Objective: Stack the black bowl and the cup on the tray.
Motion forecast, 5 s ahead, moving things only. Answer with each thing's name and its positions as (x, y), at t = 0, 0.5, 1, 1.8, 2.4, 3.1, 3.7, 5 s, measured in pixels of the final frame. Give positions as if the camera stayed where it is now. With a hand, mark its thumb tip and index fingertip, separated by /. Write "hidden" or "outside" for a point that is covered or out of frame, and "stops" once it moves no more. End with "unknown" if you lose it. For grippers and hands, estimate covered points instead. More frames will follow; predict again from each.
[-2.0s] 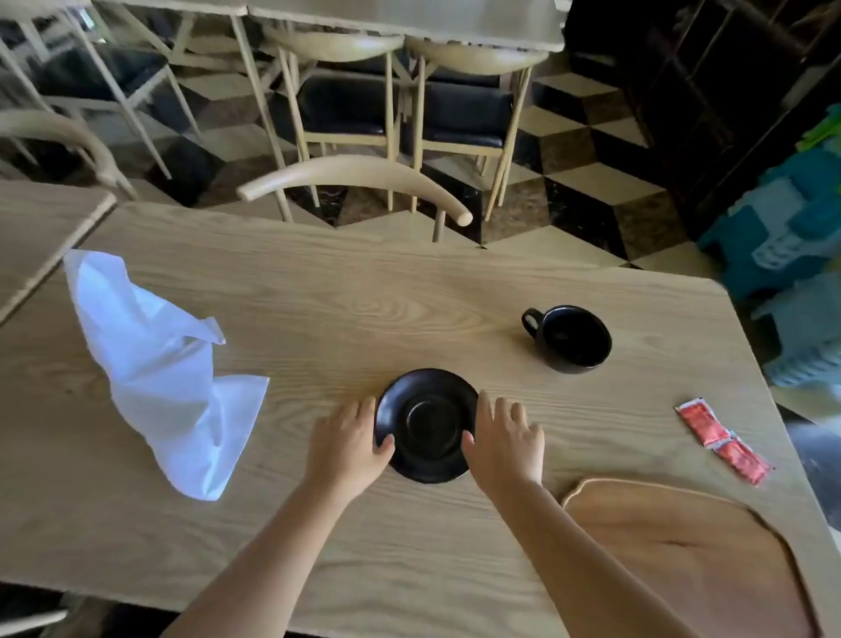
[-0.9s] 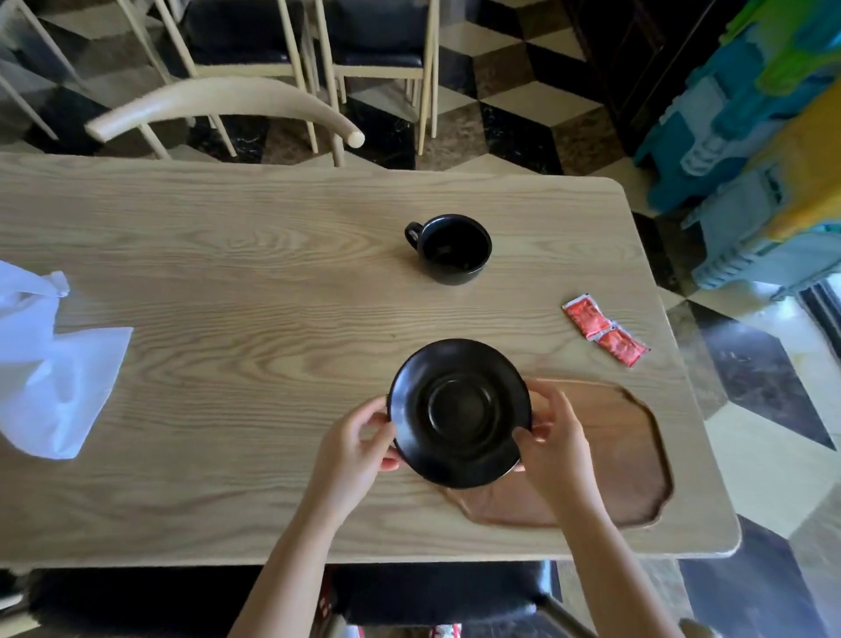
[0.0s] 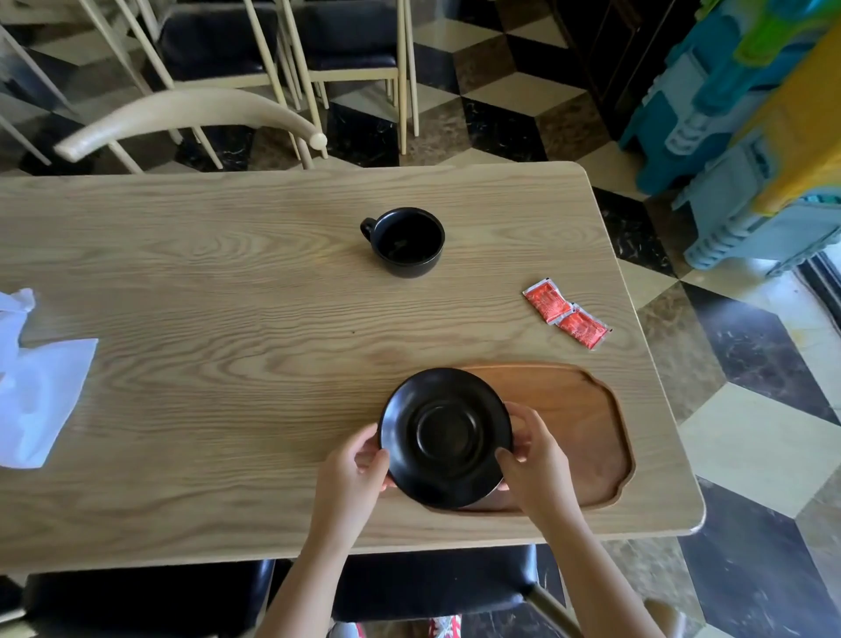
black cup with handle: (407, 241) (407, 241) (407, 241) (405, 243) (406, 262) (444, 392) (449, 429) (458, 426)
left hand: (386, 449)/(383, 420) (382, 446)/(377, 424) (381, 327)/(369, 309) (389, 251)/(377, 209) (371, 268)/(370, 258) (397, 404)/(396, 378) (402, 440)/(400, 413) (413, 436)/(406, 398)
right hand: (503, 455)/(496, 406) (495, 438)/(502, 405) (465, 306)/(475, 291) (431, 246)/(438, 226) (437, 263)/(424, 251) (486, 386)/(478, 366) (488, 424)/(485, 401) (491, 426)/(489, 399)

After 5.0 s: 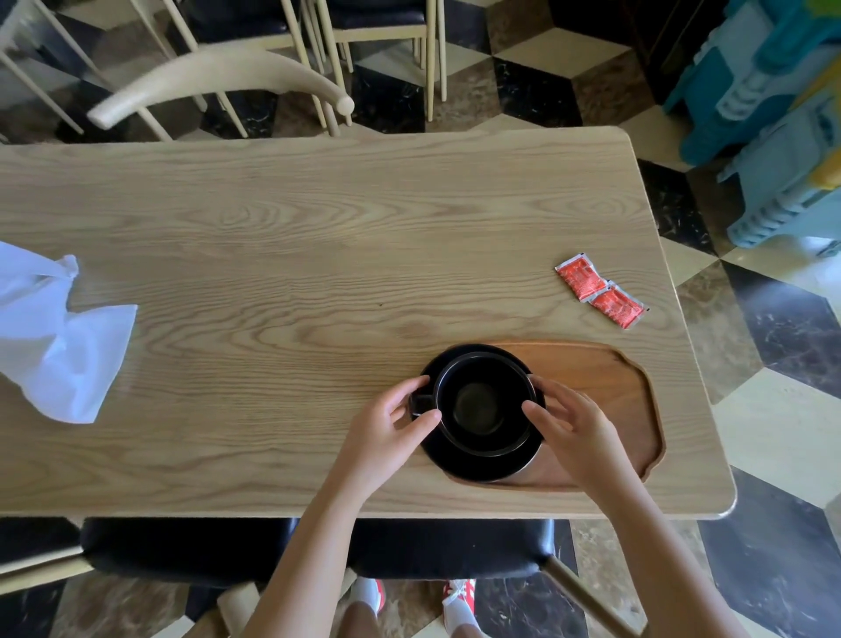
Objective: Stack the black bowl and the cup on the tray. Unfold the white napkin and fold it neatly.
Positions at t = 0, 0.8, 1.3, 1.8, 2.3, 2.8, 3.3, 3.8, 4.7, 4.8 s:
white cloth napkin: (53, 337) (53, 337) (53, 337) (53, 337) (41, 325) outside outside outside outside outside
left hand: (440, 410)/(434, 373) outside outside outside outside outside outside outside outside outside
right hand: (519, 403)/(518, 376) (23, 495)/(68, 421) outside outside (43, 355)/(4, 345) outside outside outside outside outside

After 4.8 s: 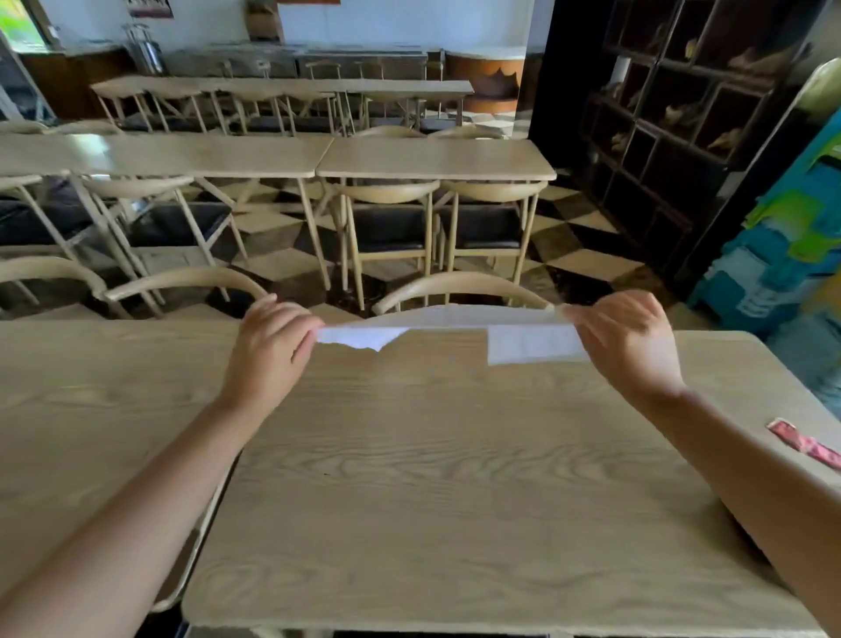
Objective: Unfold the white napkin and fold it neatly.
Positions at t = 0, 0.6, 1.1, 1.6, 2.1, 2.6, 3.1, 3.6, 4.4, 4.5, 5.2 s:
white cloth napkin: (447, 326) (439, 471) (439, 479) (439, 479) (439, 479) (439, 479) (439, 479) (439, 479) (442, 533) (443, 539) (438, 503)
left hand: (306, 321)/(312, 326) (340, 583)/(335, 604) (444, 525)/(444, 489) (410, 471)/(397, 437) (380, 437)/(366, 413) (420, 412)/(413, 384) (414, 484)/(406, 444) (371, 626)/(378, 600) outside (368, 627)/outside (358, 453)/(361, 456)
right hand: (589, 310)/(575, 311) (543, 582)/(527, 579) (458, 530)/(461, 495) (473, 473)/(488, 440) (501, 443)/(517, 417) (476, 405)/(486, 382) (477, 497)/(479, 458) (512, 617)/(509, 600) (555, 626)/(560, 637) (553, 621)/(561, 627) (502, 449)/(505, 448)

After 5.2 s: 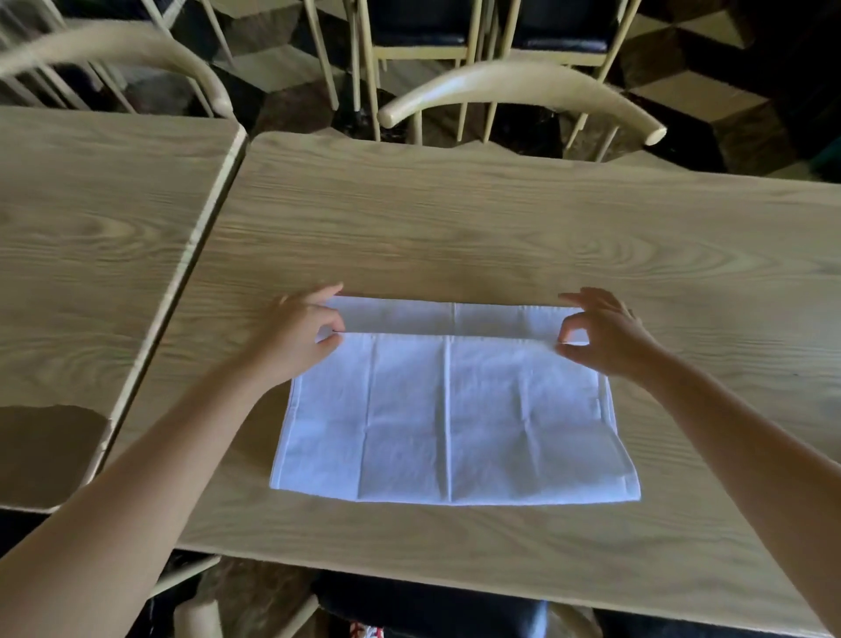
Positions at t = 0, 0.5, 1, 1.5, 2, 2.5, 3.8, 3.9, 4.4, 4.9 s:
white cloth napkin: (449, 408) (450, 394) (449, 379) (449, 378) (449, 378) (449, 378) (455, 393) (462, 399) (410, 378) (375, 401)
left hand: (337, 335)/(340, 341) (345, 309)/(348, 311) (346, 294)/(346, 286) (447, 346)/(447, 310) (371, 344)/(339, 306) (396, 423)/(378, 376) (496, 460)/(478, 407) (515, 459)/(483, 403) (411, 319)/(399, 320) (312, 336)/(301, 353)
right hand: (554, 350)/(559, 348) (555, 325)/(563, 327) (562, 305)/(561, 301) (463, 341)/(464, 306) (545, 355)/(571, 318) (541, 443)/(551, 394) (610, 435)/(612, 445) (601, 423)/(603, 424) (400, 435)/(391, 429) (304, 491)/(301, 481)

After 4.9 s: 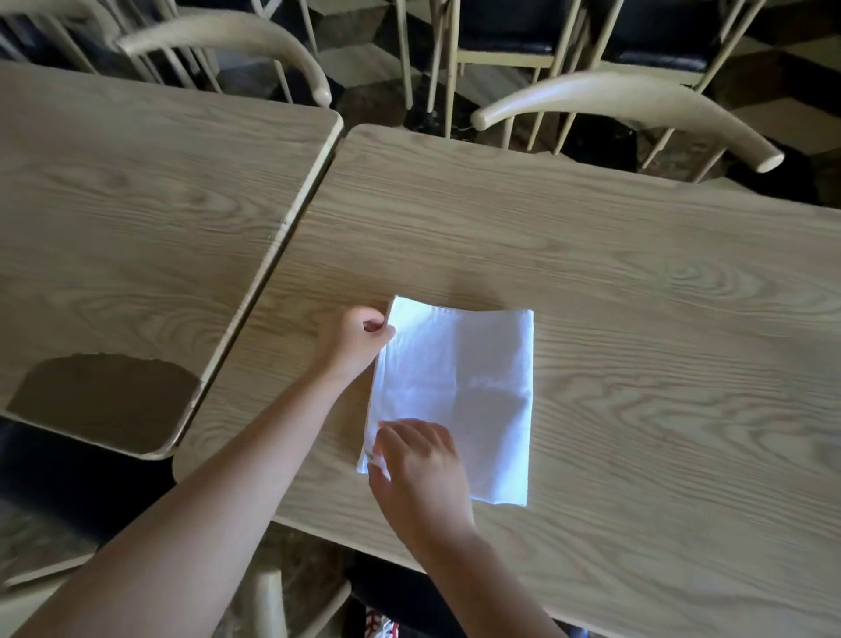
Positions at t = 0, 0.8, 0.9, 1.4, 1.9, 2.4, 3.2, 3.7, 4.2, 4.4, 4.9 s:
white cloth napkin: (455, 401) (500, 424) (500, 424) (500, 424) (500, 424) (500, 424) (504, 416) (503, 424) (546, 473) (544, 476) (531, 453)
left hand: (396, 327)/(383, 342) (464, 361)/(463, 314) (493, 392)/(500, 345) (499, 481)/(504, 413) (450, 490)/(462, 423) (415, 516)/(438, 456) (404, 482)/(423, 449) (422, 455)/(428, 444) (448, 504)/(448, 498) (448, 455)/(428, 487) (465, 396)/(434, 429)
right hand: (379, 478)/(378, 469) (524, 411)/(540, 366) (526, 390)/(543, 350) (532, 456)/(546, 404) (548, 514)/(549, 461) (560, 543)/(545, 495) (584, 504)/(569, 501) (575, 529)/(567, 517) (634, 516)/(630, 526) (658, 504)/(653, 507) (622, 433)/(620, 449)

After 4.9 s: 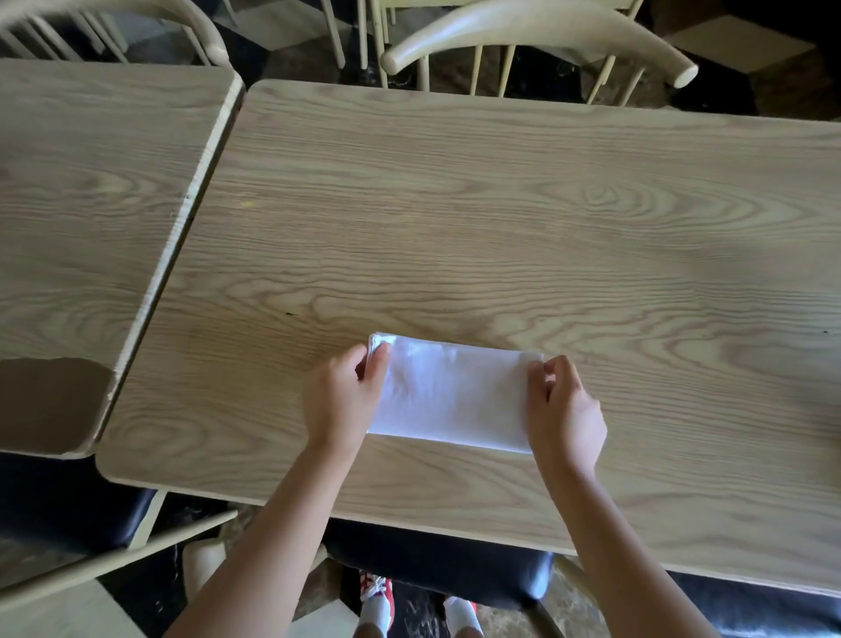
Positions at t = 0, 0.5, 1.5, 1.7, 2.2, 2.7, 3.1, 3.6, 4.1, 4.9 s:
white cloth napkin: (453, 393) (449, 396) (440, 397) (446, 403) (459, 403) (479, 429) (473, 433) (478, 420) (477, 399) (473, 389)
left hand: (381, 347)/(352, 384) (370, 366)/(357, 339) (386, 377)/(392, 333) (406, 347)/(435, 315) (475, 430)/(494, 368) (452, 429)/(467, 413) (414, 533)/(438, 427) (429, 467)/(438, 450) (421, 412)/(416, 443) (437, 385)/(455, 338)
right hand: (542, 361)/(544, 377) (531, 367)/(536, 369) (492, 412)/(502, 362) (495, 469)/(512, 412) (496, 512)/(501, 449) (486, 514)/(471, 493) (486, 534)/(481, 460) (512, 459)/(511, 460) (519, 423)/(524, 432) (496, 383)/(494, 337)

